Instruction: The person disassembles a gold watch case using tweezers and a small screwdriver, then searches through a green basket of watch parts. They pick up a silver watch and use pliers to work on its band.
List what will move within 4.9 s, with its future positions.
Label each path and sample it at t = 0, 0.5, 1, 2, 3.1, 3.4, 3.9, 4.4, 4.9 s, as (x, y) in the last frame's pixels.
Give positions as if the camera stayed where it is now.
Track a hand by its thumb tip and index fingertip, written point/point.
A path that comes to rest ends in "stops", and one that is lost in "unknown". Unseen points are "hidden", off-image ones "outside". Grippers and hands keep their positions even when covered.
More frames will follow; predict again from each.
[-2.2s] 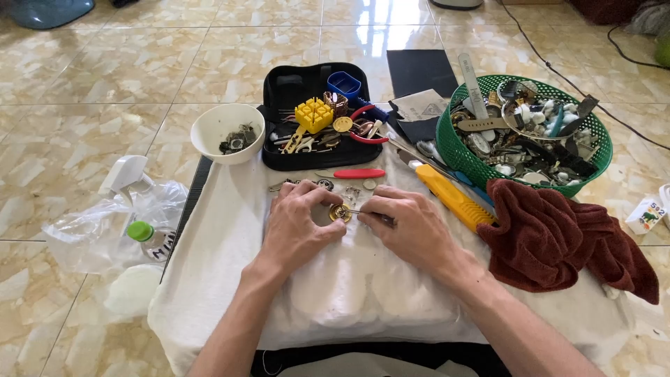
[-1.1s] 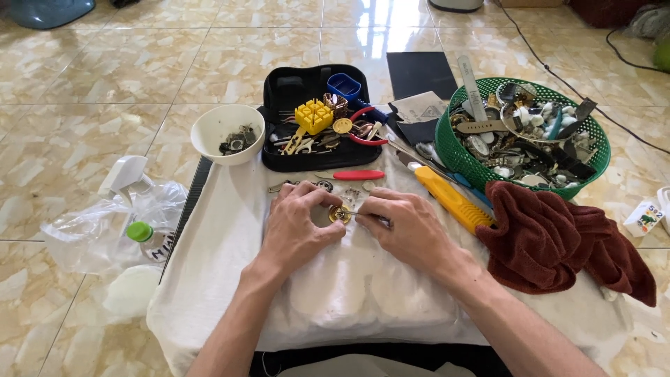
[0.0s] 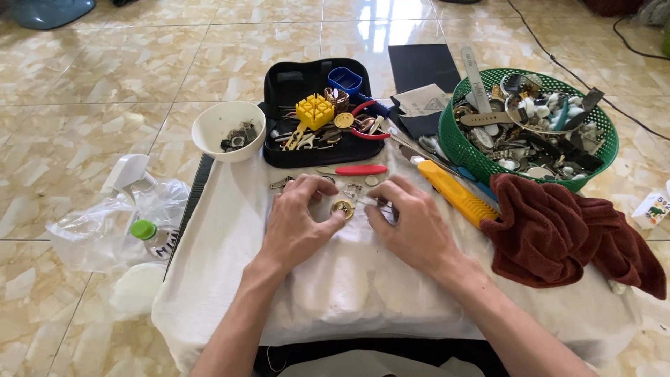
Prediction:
small silver screwdriver: (381, 205) (368, 212) (373, 210) (374, 204) stops
thin dark metal tweezers: hidden (330, 185) (306, 191) (310, 204) stops
silver tweezers: (408, 146) (408, 146) (408, 146) (408, 146) (401, 147) (409, 142) (410, 143) (378, 155) (394, 166)
yellow utility knife: (452, 191) (452, 191) (452, 191) (415, 167) hidden hidden (478, 200) stops
small white cotton wad: hidden hidden hidden hidden hidden hidden (382, 123) (356, 142) (367, 146)
left hand: (344, 214)/(336, 195) (331, 195)/(341, 194) (319, 195)/(322, 182) (331, 211)/(330, 199) stops
right hand: (368, 208)/(367, 197) (345, 219)/(340, 193) (380, 214)/(380, 205) (425, 159)/(416, 158) (406, 157)/(405, 154) (409, 154)/(408, 140) (404, 146)/(399, 134) (373, 158)/(373, 151) (389, 173)/(387, 164)

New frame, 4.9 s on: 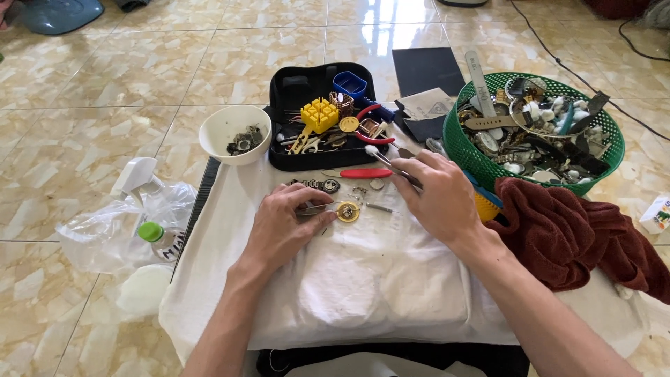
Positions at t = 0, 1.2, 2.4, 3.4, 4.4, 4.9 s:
thin dark metal tweezers: (315, 208) (314, 208) (315, 196) (326, 153) (323, 199) (319, 200)
silver tweezers: (397, 170) (396, 168) (389, 168) (390, 178) (380, 201) (379, 194)
small white cotton wad: (371, 150) (370, 151) (360, 159) hidden (327, 145) (327, 145)
left hand: (337, 214)/(334, 202) (336, 214)/(334, 201) (330, 198)/(337, 186) (332, 161)/(325, 131) (330, 200)/(337, 190) (331, 202)/(336, 192)
right hand: (393, 176)/(390, 167) (395, 172)/(392, 164) (403, 178)/(392, 164) (420, 190)/(403, 180) (393, 206)/(390, 196) (387, 200)/(382, 189)

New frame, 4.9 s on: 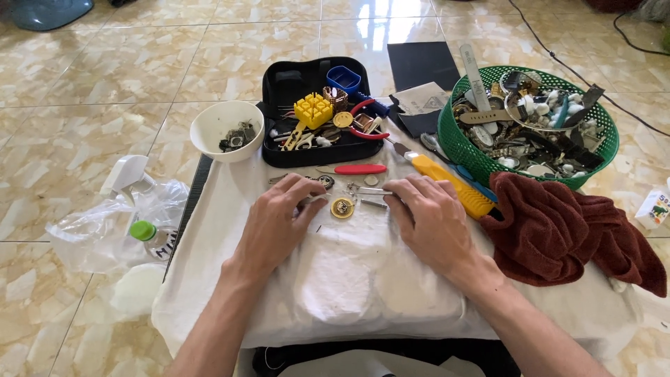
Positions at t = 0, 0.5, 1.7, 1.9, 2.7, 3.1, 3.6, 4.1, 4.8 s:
silver tweezers: (375, 192) (377, 197) (370, 201) stops
left hand: (326, 199)/(332, 189) (329, 201)/(335, 195) (330, 200)/(337, 197) (329, 200)/(337, 197) (331, 202)/(338, 198) stops
right hand: (383, 198)/(378, 186) (381, 203)/(376, 192) (380, 207)/(372, 189) (377, 206)/(372, 197) stops

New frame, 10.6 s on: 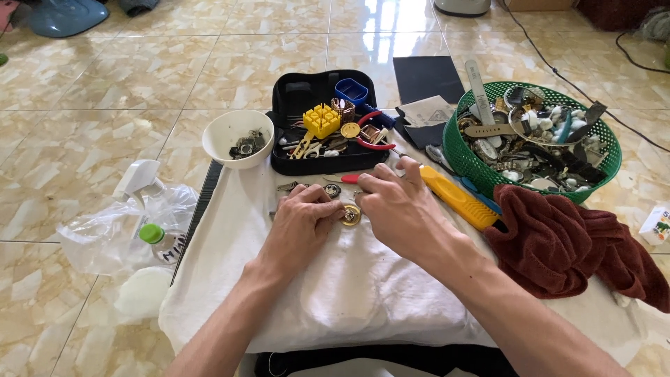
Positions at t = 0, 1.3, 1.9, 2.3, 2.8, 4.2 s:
silver tweezers: (361, 195) (363, 204) stops

